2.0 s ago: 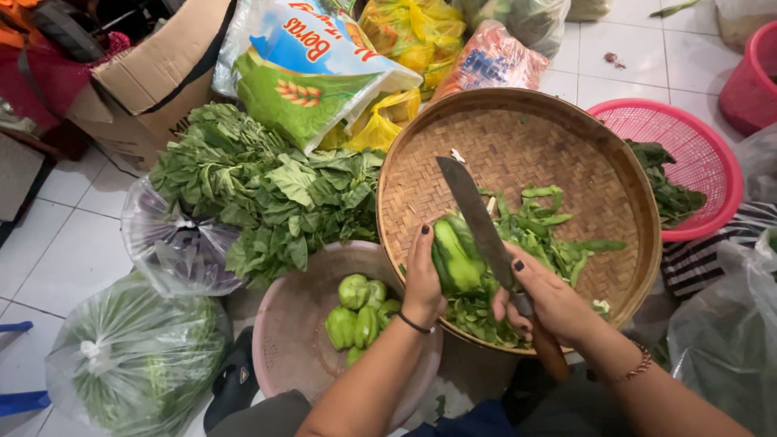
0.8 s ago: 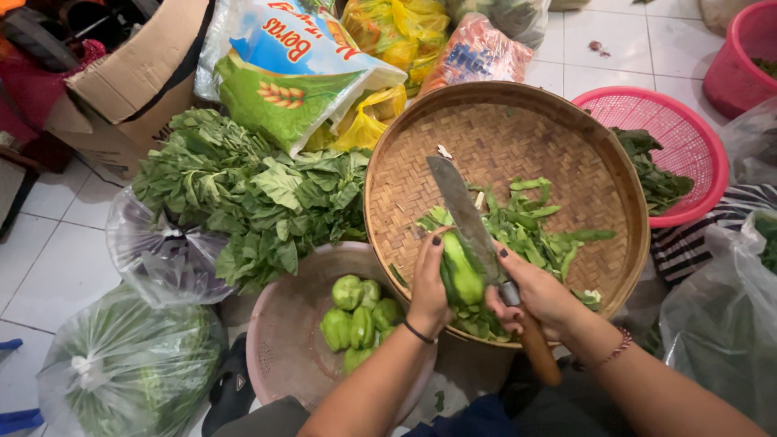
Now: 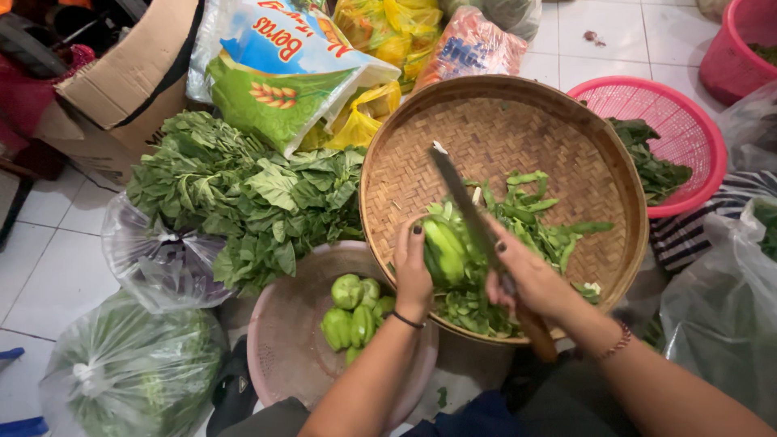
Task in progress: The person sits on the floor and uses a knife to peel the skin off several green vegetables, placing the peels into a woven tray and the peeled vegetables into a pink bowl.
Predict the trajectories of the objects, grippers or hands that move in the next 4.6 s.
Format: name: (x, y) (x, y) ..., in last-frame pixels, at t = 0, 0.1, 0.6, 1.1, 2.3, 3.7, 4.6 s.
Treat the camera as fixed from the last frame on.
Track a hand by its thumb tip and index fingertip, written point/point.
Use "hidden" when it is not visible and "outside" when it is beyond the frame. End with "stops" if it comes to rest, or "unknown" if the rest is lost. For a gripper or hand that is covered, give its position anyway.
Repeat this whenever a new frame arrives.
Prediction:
large knife with wooden handle: (488, 249) (497, 224) (467, 262) (464, 258) (487, 253) (493, 256) (504, 223)
green chayote: (444, 252) (444, 251) (436, 255) (437, 254) (459, 262) (466, 269) (458, 262)
left hand: (418, 229)/(429, 218) (416, 232)/(430, 219) (446, 244)/(442, 223) (455, 254)/(443, 228) (450, 255)/(453, 230) (472, 266)/(468, 241) (458, 243)/(457, 229)
right hand: (500, 248)/(485, 216) (512, 235)/(503, 199) (489, 281)/(479, 233) (479, 276)/(481, 236) (505, 255)/(479, 238) (507, 243)/(485, 263) (524, 239)/(506, 208)

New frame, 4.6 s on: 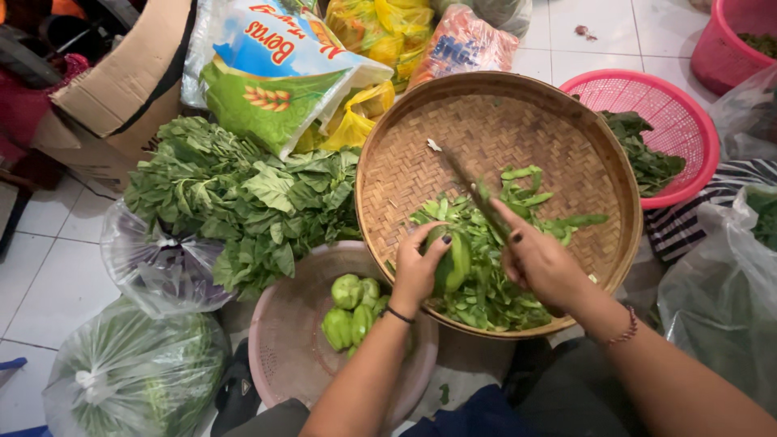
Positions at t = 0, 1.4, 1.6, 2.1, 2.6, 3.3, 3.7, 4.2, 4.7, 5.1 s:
large knife with wooden handle: (493, 218) (467, 241) (488, 215) (487, 230) (444, 266) (450, 261) (454, 255) (462, 247) (468, 232) (472, 232)
green chayote: (449, 259) (448, 255) (454, 255) (431, 243) (429, 238) (443, 257) (451, 262) (463, 277) stops
left hand: (449, 240)/(448, 226) (455, 247)/(446, 228) (454, 248)/(449, 230) (407, 222)/(430, 218) (407, 223)/(422, 219) (430, 234)/(435, 223) (433, 237)/(443, 223) (454, 243)/(460, 229) (469, 256)/(469, 235) (480, 269)/(467, 237)
right hand: (512, 233)/(495, 203) (483, 255)/(472, 223) (505, 230)/(499, 197) (504, 246)/(495, 207) (459, 286)/(453, 245) (464, 281)/(464, 245) (470, 273)/(472, 238) (480, 265)/(483, 230) (487, 247)/(489, 237) (486, 242)/(496, 231)

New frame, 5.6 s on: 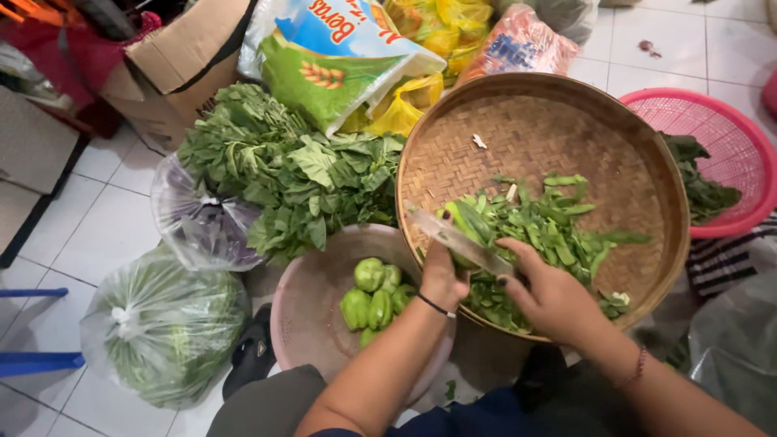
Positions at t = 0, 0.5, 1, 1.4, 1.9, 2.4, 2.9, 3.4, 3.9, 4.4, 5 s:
large knife with wooden handle: (484, 256) (480, 263) (477, 258) (478, 254) (481, 256) (489, 256) (502, 252) (501, 254) (498, 255) (495, 255) (497, 242)
green chayote: (465, 234) (466, 237) (472, 244) (471, 251) (468, 249) (466, 243) (468, 247) (476, 253) (470, 247) (466, 247) (462, 238)
left hand: (443, 219)/(460, 216) (444, 215)/(466, 210) (448, 230)/(466, 232) (445, 233)/(462, 230) (442, 230)/(458, 224) (439, 224)/(452, 218) (453, 214)/(474, 213) (460, 219)/(482, 220) (453, 217)/(470, 217) (448, 215)/(470, 217) (437, 212)/(459, 213)
right hand: (507, 284)/(505, 240) (494, 286)/(491, 246) (491, 280)/(496, 248) (495, 273)/(499, 252) (497, 276)/(497, 236) (500, 273)/(491, 237) (522, 256)/(499, 234) (518, 255)/(499, 228) (509, 260)/(494, 232) (507, 263)/(492, 232) (512, 254)/(502, 217)

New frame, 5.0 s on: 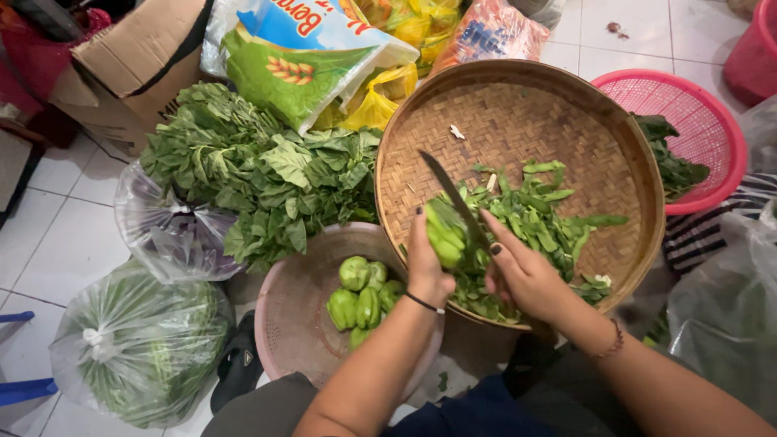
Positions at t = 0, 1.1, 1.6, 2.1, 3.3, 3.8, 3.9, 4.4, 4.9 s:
large knife with wooden handle: (481, 239) (463, 251) (461, 247) (459, 240) (489, 247) (484, 251) (481, 245) (511, 216) (466, 250)
green chayote: (446, 235) (453, 238) (451, 241) (448, 251) (458, 248) (455, 248) (458, 250) (447, 237) (457, 250)
left hand: (418, 211)/(440, 210) (432, 224)/(439, 217) (428, 229)/(434, 217) (429, 232)/(425, 219) (432, 219)/(449, 210) (432, 218)/(448, 210) (435, 221)/(450, 213) (420, 215)/(433, 210) (443, 222)/(453, 211)
right hand: (496, 250)/(485, 212) (478, 272)/(482, 232) (476, 267)/(478, 229) (471, 257)/(476, 226) (509, 241)/(483, 235) (495, 237)/(471, 222) (492, 235)/(471, 215) (511, 230)/(511, 189) (479, 271)/(477, 229)

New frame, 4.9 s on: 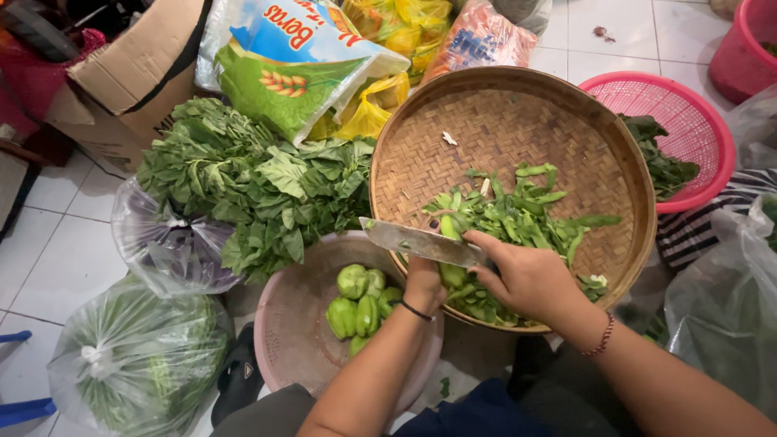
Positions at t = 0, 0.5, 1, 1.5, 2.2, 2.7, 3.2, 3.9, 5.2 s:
large knife with wooden handle: (459, 252) (462, 247) (463, 244) (467, 235) (492, 235) (472, 233) (494, 218) (457, 262) (459, 260)
green chayote: (452, 252) (461, 262) (461, 266) (464, 264) (470, 269) (462, 263) (451, 239) (439, 238) (450, 241)
left hand: (436, 226)/(446, 215) (446, 232)/(459, 220) (461, 244)/(467, 227) (473, 256)/(467, 229) (469, 268)/(472, 232) (477, 260)/(469, 224) (433, 220)/(456, 212) (418, 215)/(432, 215) (435, 227)/(454, 225)
right hand: (473, 273)/(470, 231) (477, 266)/(478, 228) (484, 264)/(484, 232) (486, 251)/(488, 238) (510, 233)/(486, 239) (490, 252)/(492, 225) (516, 240)/(507, 203) (468, 281)/(465, 238) (474, 279)/(477, 244)

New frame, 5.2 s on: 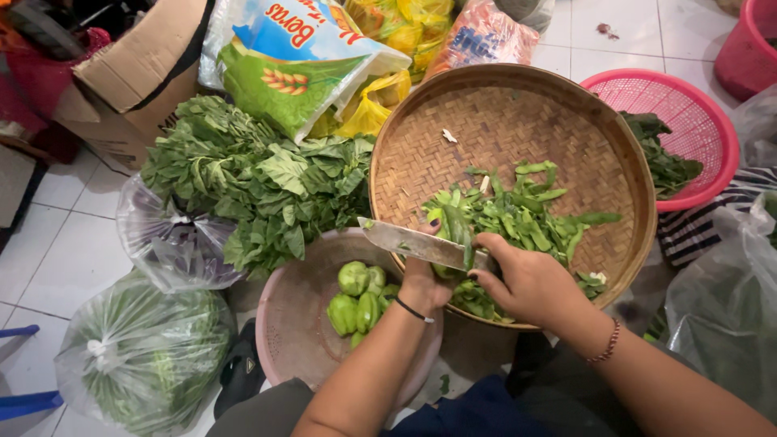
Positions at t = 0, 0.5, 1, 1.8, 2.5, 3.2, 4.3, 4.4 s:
large knife with wooden handle: (459, 256) (452, 263) (448, 260) (456, 254) (463, 241) (474, 233) (484, 227) (479, 218)
green chayote: (450, 238) (447, 242) (450, 242) (456, 248) (467, 268) (470, 277) (469, 261) (473, 254)
left hand: (436, 224)/(455, 222) (437, 216)/(446, 214) (440, 222)/(453, 218) (445, 225)/(459, 210) (457, 231)/(475, 218) (467, 251)/(488, 222) (481, 255)/(472, 226) (486, 254)/(479, 224)
right hand: (474, 275)/(477, 241) (470, 283)/(471, 242) (465, 280)/(470, 245) (481, 277)/(481, 233) (483, 261)/(486, 225) (489, 251)/(489, 224) (500, 250)/(506, 230) (499, 238)/(506, 219)

